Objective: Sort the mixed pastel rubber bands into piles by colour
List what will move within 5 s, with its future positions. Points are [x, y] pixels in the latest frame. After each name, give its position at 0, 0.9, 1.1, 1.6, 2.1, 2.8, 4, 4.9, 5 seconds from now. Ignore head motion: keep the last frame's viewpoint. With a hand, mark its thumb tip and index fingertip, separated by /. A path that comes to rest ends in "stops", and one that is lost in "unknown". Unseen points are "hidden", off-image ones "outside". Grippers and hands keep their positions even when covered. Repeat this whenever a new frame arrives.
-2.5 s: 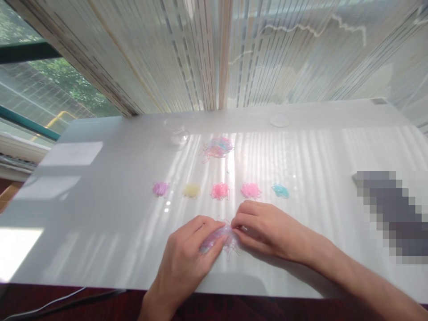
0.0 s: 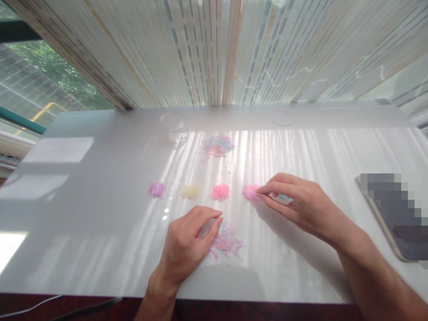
purple rubber band: [223, 216] [151, 198] [145, 191] [148, 192] [150, 197] [150, 197] hidden hidden hidden
left hand: [216, 220]/[221, 217] [148, 202]/[146, 198] [140, 196]/[136, 194] [143, 197]/[139, 194] [146, 202]/[144, 198] [147, 201]/[143, 198] [216, 244]/[222, 238] [216, 241]/[220, 239] [216, 239]/[219, 236]
right hand: [262, 195]/[259, 199] [243, 221]/[238, 224] [242, 221]/[238, 226] [241, 218]/[238, 223] [242, 218]/[239, 222] [242, 219]/[238, 221] [229, 244]/[225, 240] [223, 247]/[225, 243] [225, 241]/[229, 244]

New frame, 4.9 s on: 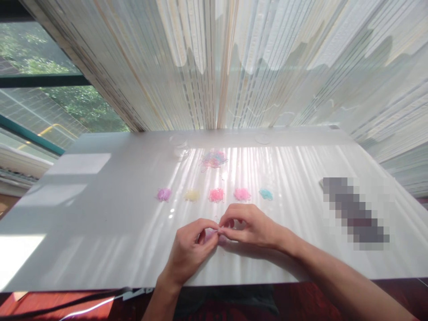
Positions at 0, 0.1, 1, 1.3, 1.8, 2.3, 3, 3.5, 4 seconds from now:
teal rubber band: [219, 228] [220, 226] [222, 217] [274, 193] [268, 189] [266, 187] [266, 189] hidden hidden
left hand: [214, 232]/[218, 231] [214, 231]/[217, 229] [211, 224]/[212, 222] [207, 223]/[209, 223] [205, 221]/[208, 223] [202, 218]/[204, 222] [190, 232]/[192, 234] [202, 241]/[206, 233] [202, 234]/[206, 234]
right hand: [220, 233]/[222, 232] [221, 229]/[224, 232] [230, 219]/[225, 222] [275, 193]/[273, 195] [270, 189]/[269, 193] [269, 190]/[266, 188] [267, 190]/[264, 192] [268, 198]/[262, 197] [270, 171]/[265, 175]

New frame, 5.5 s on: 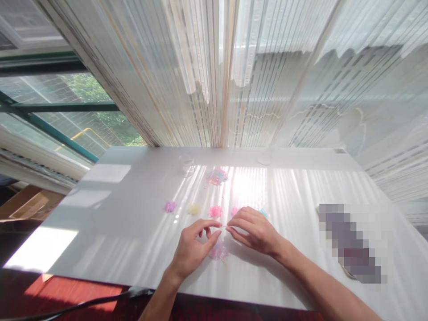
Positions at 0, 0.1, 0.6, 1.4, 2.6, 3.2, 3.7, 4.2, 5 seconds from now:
pink rubber band: [224, 228] [223, 228] [236, 211] [228, 227] [243, 209] hidden hidden hidden hidden
left hand: [217, 231]/[220, 226] [218, 232]/[221, 227] [215, 227]/[217, 227] [222, 229]/[225, 227] [201, 229]/[204, 228] [198, 228]/[202, 228] [204, 247]/[207, 247] [206, 248]/[209, 249] [210, 245]/[213, 244]
right hand: [229, 228]/[229, 229] [229, 229]/[229, 230] [240, 214]/[236, 217] [234, 226]/[231, 229] [246, 210]/[243, 212] [247, 206]/[242, 206] [226, 240]/[225, 240] [217, 254]/[214, 245] [219, 250]/[218, 247]

